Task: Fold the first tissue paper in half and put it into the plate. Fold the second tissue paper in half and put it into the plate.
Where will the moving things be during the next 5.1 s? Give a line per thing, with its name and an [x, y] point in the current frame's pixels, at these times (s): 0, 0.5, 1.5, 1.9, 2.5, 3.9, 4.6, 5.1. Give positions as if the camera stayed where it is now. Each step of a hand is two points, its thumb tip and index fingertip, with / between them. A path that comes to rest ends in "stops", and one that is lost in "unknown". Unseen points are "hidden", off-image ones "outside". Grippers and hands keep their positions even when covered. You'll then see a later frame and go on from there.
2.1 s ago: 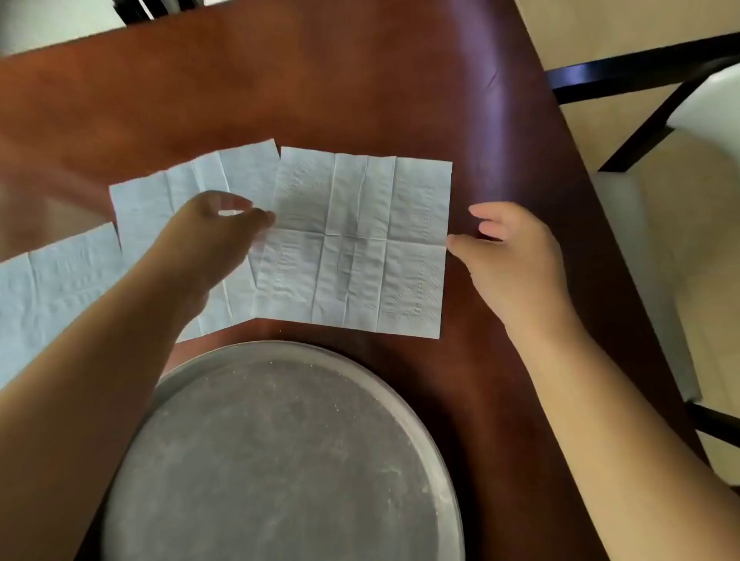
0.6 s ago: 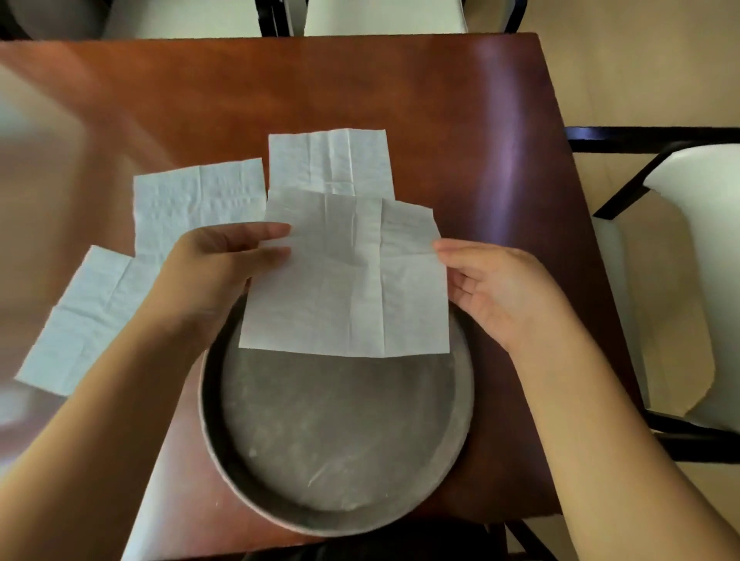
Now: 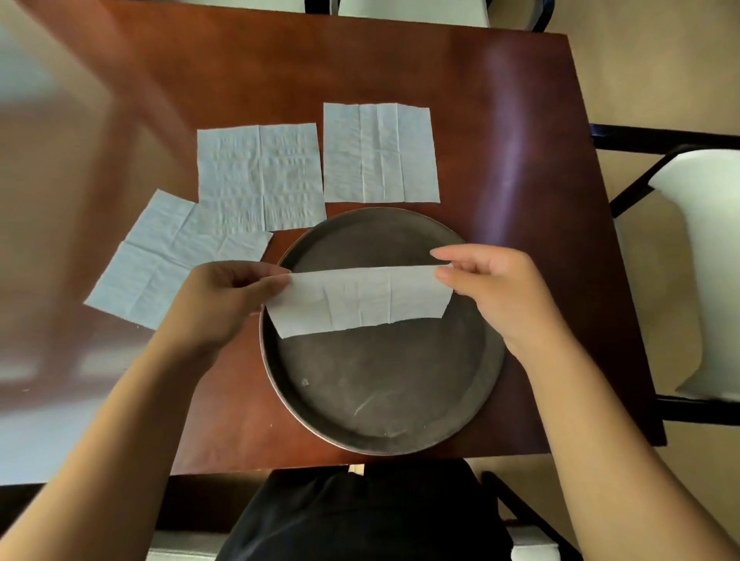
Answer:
white tissue paper: [360, 297] [388, 332] [381, 336] [381, 336] [381, 336] [381, 336] hidden hidden
white tissue paper: [379, 153] [379, 153] [379, 153] [379, 153] [388, 153] [385, 175] [384, 328] [388, 333]
left hand: [282, 278]/[290, 277] [310, 292]/[320, 301] [326, 189]/[332, 196] [353, 142]/[355, 152] [346, 135]/[334, 134] [296, 161]/[299, 162] [329, 312]/[325, 308] [326, 325]/[329, 319]
right hand: [438, 270]/[432, 254] [471, 291]/[460, 294] [479, 173]/[473, 178] [447, 149]/[445, 152] [424, 143]/[429, 150] [452, 135]/[455, 130] [428, 301]/[426, 288] [429, 309]/[430, 296]

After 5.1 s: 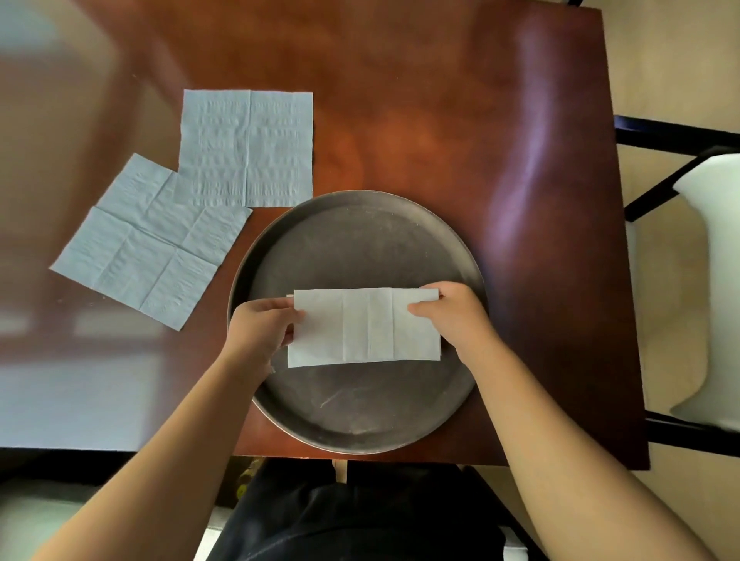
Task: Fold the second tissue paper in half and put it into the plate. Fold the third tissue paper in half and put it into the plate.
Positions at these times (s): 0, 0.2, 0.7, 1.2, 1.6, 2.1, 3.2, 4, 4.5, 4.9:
white tissue paper: [246, 148] [246, 148] [246, 148] [246, 148] [246, 148] [246, 147] [295, 173] [360, 259] [356, 322] [361, 330]
left hand: [299, 312]/[302, 306] [292, 311]/[295, 305] [250, 249]/[255, 253] [174, 152]/[191, 156] [143, 128]/[154, 135] [181, 127]/[174, 122] [219, 158]/[215, 128] [284, 240]/[289, 250] [293, 289]/[292, 293] [306, 294]/[300, 305]
right hand: [410, 305]/[414, 290] [409, 307]/[412, 295] [430, 228]/[434, 222] [329, 122]/[326, 122] [290, 111]/[289, 109] [293, 136]/[303, 135] [351, 157]/[352, 120] [442, 229]/[431, 234] [406, 289]/[409, 300] [408, 299]/[424, 313]

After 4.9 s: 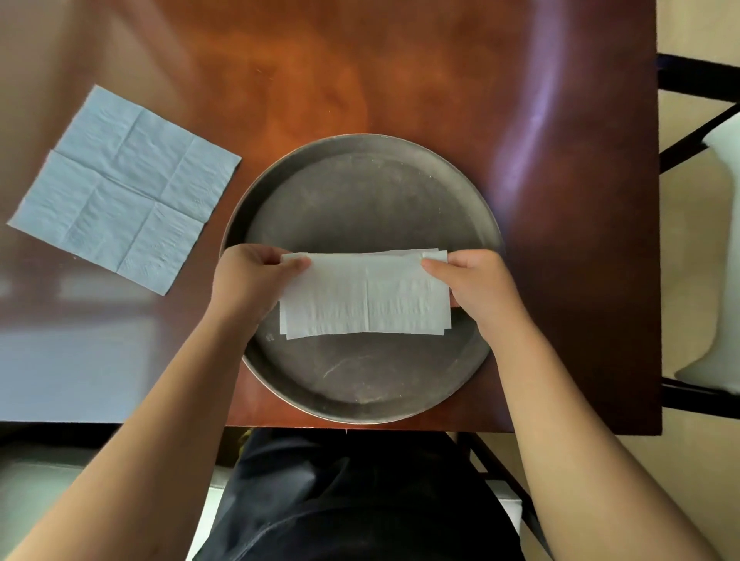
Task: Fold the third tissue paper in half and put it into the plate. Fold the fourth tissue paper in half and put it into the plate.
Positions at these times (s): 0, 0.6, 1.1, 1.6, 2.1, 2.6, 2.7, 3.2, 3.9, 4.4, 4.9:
white tissue paper: [127, 189] [127, 189] [127, 189] [127, 189] [127, 189] [118, 187] [124, 183] [112, 165] [291, 159] [391, 195] [401, 278]
left hand: [306, 254]/[299, 266] [281, 231]/[275, 246] [193, 195]/[215, 211] [122, 255]/[148, 255] [32, 240]/[36, 241] [54, 229]/[74, 240] [67, 228]/[72, 234] [52, 193]/[68, 195] [211, 185]/[216, 162] [278, 205]/[290, 196] [255, 229]/[296, 234]
right hand: [421, 259]/[436, 275] [457, 235]/[456, 246] [442, 173]/[442, 187] [334, 192]/[332, 205] [175, 157]/[170, 168] [144, 118]/[165, 94] [146, 125]/[169, 94] [149, 106]/[161, 117] [382, 124]/[369, 100] [500, 183]/[486, 154] [552, 229]/[515, 223]

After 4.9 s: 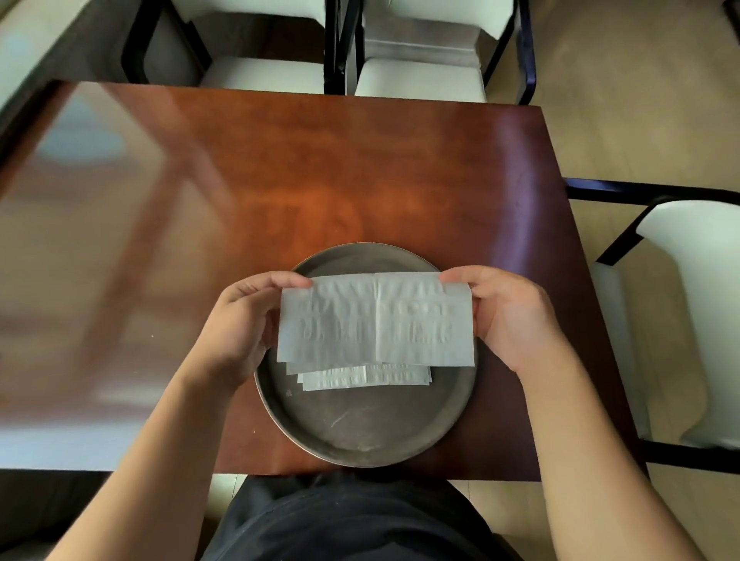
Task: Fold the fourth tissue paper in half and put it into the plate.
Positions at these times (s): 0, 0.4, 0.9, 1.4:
white tissue paper: [376, 320] [370, 329] [368, 344] [366, 356]
left hand: [288, 294]/[312, 293] [307, 301]/[301, 292] [313, 326]/[319, 316] [320, 339]/[323, 330]
right hand: [467, 286]/[439, 282] [435, 295]/[422, 288] [416, 321]/[405, 308] [407, 333]/[404, 327]

